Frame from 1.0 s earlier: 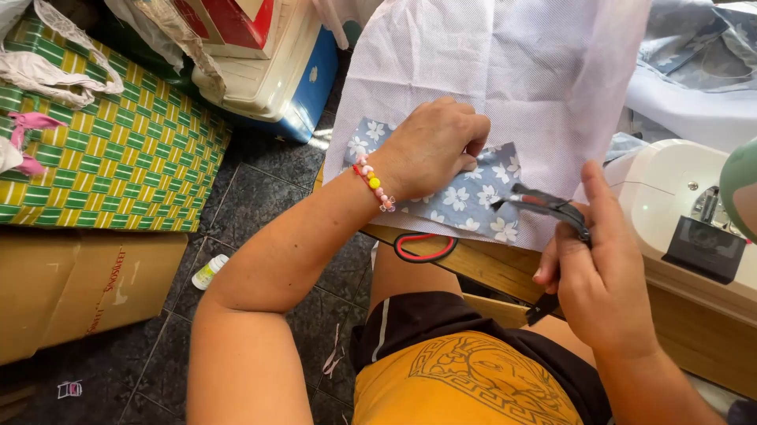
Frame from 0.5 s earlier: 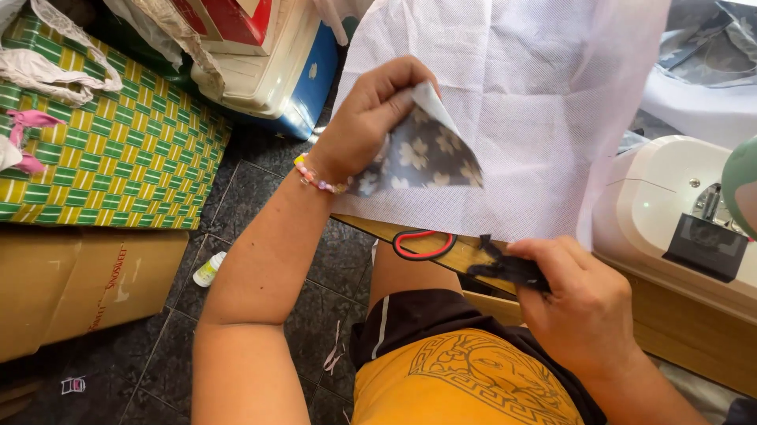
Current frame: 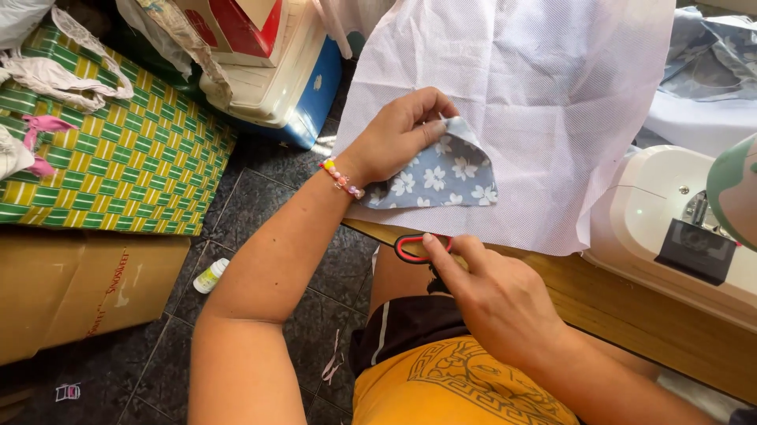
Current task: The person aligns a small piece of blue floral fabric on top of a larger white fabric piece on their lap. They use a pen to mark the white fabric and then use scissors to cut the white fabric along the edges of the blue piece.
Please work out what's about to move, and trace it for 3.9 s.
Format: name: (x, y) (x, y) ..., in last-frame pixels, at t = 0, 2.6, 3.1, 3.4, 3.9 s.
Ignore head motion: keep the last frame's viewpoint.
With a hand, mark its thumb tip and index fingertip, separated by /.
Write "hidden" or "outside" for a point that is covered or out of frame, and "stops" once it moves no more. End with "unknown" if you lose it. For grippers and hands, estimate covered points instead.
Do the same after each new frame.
blue floral fabric piece: (440, 174) (459, 128) (465, 134) (498, 126) (499, 137)
left hand: (443, 126)/(455, 119) (468, 81)/(479, 78) (455, 107)/(463, 95) (475, 117)/(480, 103) (492, 123)/(475, 115)
right hand: (469, 279)/(430, 238) (614, 323)/(591, 288) (505, 201)/(529, 161) (500, 150)/(520, 117) (533, 147)/(546, 127)

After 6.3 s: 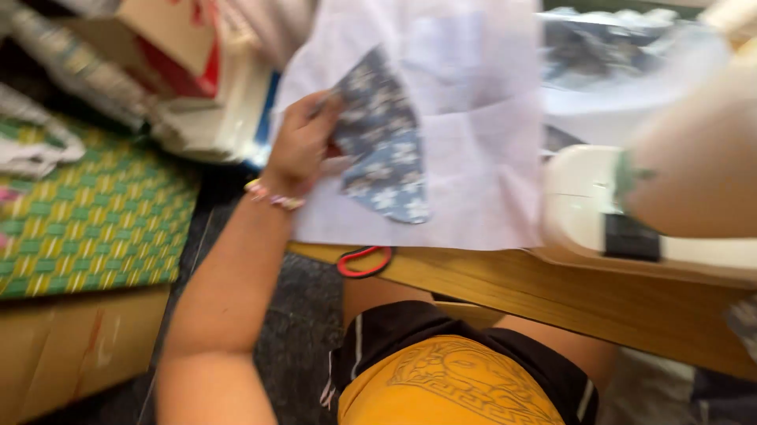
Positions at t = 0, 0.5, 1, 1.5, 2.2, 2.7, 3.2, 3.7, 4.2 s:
blue floral fabric piece: (381, 139) (322, 147) (324, 150) (318, 166) (428, 238) (466, 246) (486, 218) (438, 210) (461, 227)
large white fabric sheet: (450, 118) (450, 118) (450, 118) (450, 118) (450, 118) (400, 121) (396, 122) (346, 104) (331, 108)
left hand: (339, 101)/(350, 107) (241, 96)/(279, 93) (295, 85)/(289, 92) (294, 105)/(290, 106) (317, 226)/(317, 167) (258, 144)/(239, 118) (250, 143)/(247, 122) (109, 115)/(81, 97) (82, 124)/(41, 85)

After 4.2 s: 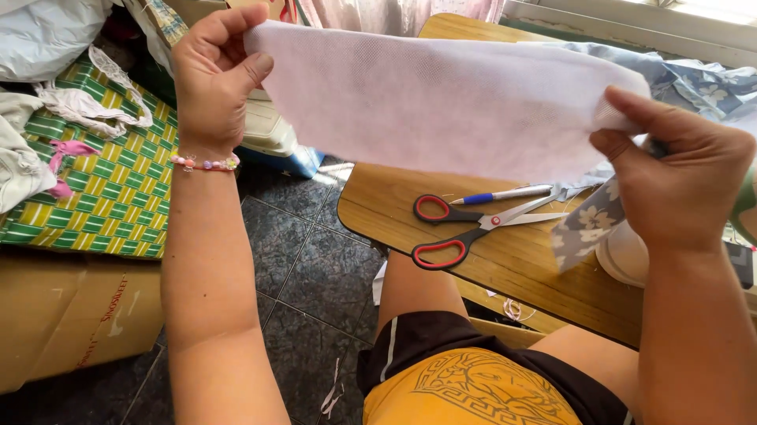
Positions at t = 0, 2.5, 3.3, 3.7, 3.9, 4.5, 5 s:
blue floral fabric piece: (589, 224) (595, 203) (595, 202) (596, 218) (605, 245) (599, 276) (593, 305)
large white fabric sheet: (444, 100) (377, 168) (505, 112) (500, 145) (498, 146) (474, 155) (501, 142)
red and gray scissors: (479, 224) (621, 78) (652, 82) (653, 76) (633, 123) stops
left hand: (274, 56)/(262, 13) (403, 126)/(457, 85) (556, 182)/(565, 197) (455, 158)/(473, 119) (434, 182)/(452, 143) (413, 232)/(418, 220) (454, 204)/(482, 199)
right hand: (593, 128)/(620, 89) (610, 139)/(647, 112) (620, 142)/(683, 101) (611, 132)/(666, 69) (576, 159)/(636, 88) (481, 229)/(483, 236) (465, 273)/(468, 249)

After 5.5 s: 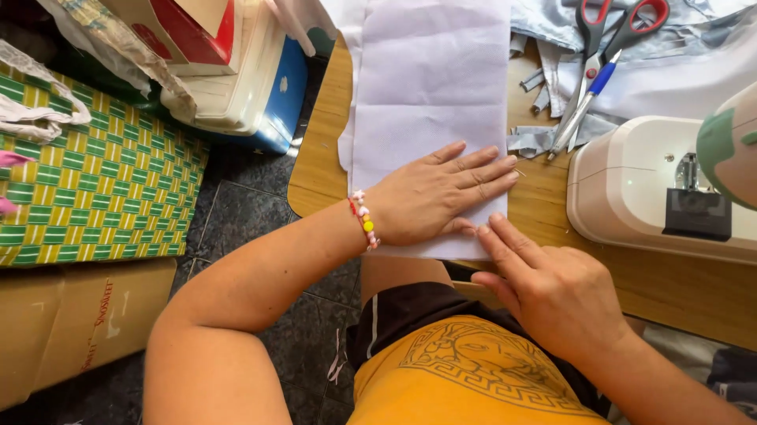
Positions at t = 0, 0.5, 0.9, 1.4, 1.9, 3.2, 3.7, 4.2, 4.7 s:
blue floral fabric piece: hidden hidden hidden hidden hidden (434, 175) (519, 51) (442, 145) (434, 150)
large white fabric sheet: (428, 112) (364, 125) stops
left hand: (482, 237)/(515, 179) (499, 177)/(508, 113) (500, 80)/(496, 26) (494, 47)/(482, 5) (465, 230)/(485, 167) (407, 184)/(425, 114) (388, 65)/(429, 42) (411, 136)/(431, 131) (400, 164)/(389, 184)
right hand: (476, 276)/(478, 232) (480, 290)/(479, 238) (479, 289)/(479, 237) (470, 284)/(473, 217) (469, 285)/(475, 215) (451, 128)/(461, 63) (534, 67)/(563, 41) (468, 200)/(482, 137) (458, 220)/(463, 146)

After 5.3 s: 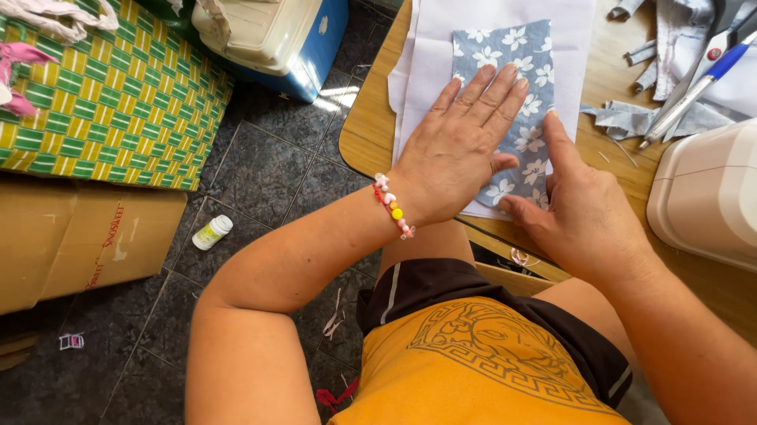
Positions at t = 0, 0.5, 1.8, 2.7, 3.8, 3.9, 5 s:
blue floral fabric piece: (515, 112) (511, 117) (515, 117) (509, 149) (506, 95) stops
left hand: (514, 160)/(523, 85) (520, 179)/(533, 99) (498, 203)/(550, 143) (509, 54)/(526, 61) (545, 189)/(575, 125) (539, 200)/(567, 126) (525, 276)/(559, 128)
right hand: (507, 201)/(548, 114) (529, 189)/(553, 122) (569, 118)/(564, 68) (570, 151)/(578, 104) (562, 152)/(571, 111) (564, 154)/(571, 110) (544, 232)/(541, 219)

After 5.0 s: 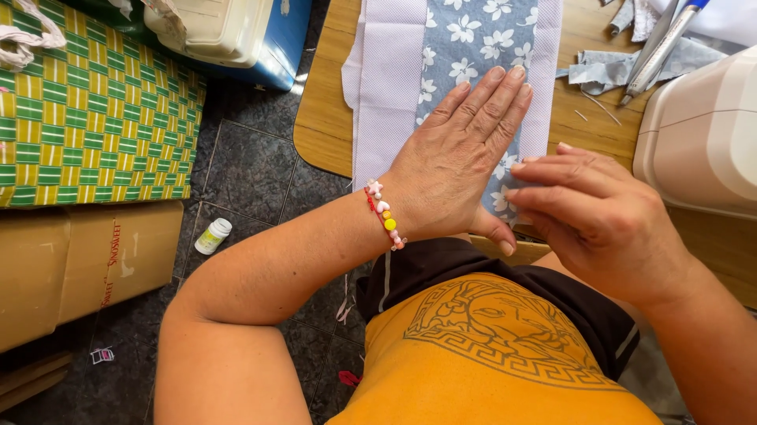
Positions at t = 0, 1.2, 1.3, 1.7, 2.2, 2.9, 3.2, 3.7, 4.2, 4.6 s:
blue floral fabric piece: (473, 59) (473, 59) (473, 59) (473, 59) (473, 59) (473, 59) (473, 59) (457, 72) (452, 68) (453, 66)
left hand: (510, 256)/(527, 93) (522, 201)/(530, 94) (522, 201)/(530, 94) (521, 205)/(532, 94) (522, 209)/(532, 94) (517, 206)/(524, 102) (522, 214)/(524, 111) (524, 215)/(528, 98) stops
right hand: (519, 212)/(514, 198) (513, 254)/(532, 222) (517, 231)/(526, 222) (532, 216)/(528, 220) (610, 196)/(578, 154) (511, 68)/(478, 35) (510, 46)/(481, 2) (476, 9)/(471, 0) outside outside

